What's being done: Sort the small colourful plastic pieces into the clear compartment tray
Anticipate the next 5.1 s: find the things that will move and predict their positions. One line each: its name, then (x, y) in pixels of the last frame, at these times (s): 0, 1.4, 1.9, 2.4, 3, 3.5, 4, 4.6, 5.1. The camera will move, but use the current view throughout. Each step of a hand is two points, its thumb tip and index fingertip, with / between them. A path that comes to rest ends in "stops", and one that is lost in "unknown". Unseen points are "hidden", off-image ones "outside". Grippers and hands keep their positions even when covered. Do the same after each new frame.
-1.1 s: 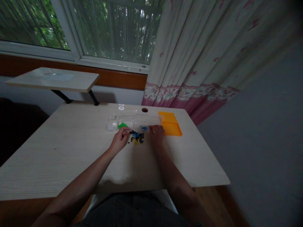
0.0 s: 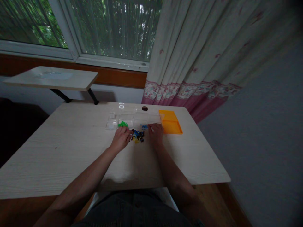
small blue plastic piece: hidden hidden (134, 134) (143, 127) hidden hidden hidden hidden hidden
right hand: (149, 126)/(148, 126) (134, 136)/(132, 134) (133, 136)/(132, 135) (144, 128)/(143, 128) (148, 125)/(146, 125) (148, 126)/(146, 126) (145, 127)/(144, 128) stops

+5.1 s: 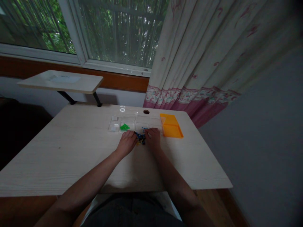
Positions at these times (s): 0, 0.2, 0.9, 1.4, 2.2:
left hand: (137, 139)/(136, 139) (136, 138)/(135, 139) (133, 133)/(134, 136) (132, 132)/(133, 135) (130, 133)/(132, 132)
right hand: (145, 131)/(144, 131) (145, 131)/(144, 131) (136, 136)/(134, 133) (140, 133)/(139, 133) (147, 128)/(146, 128)

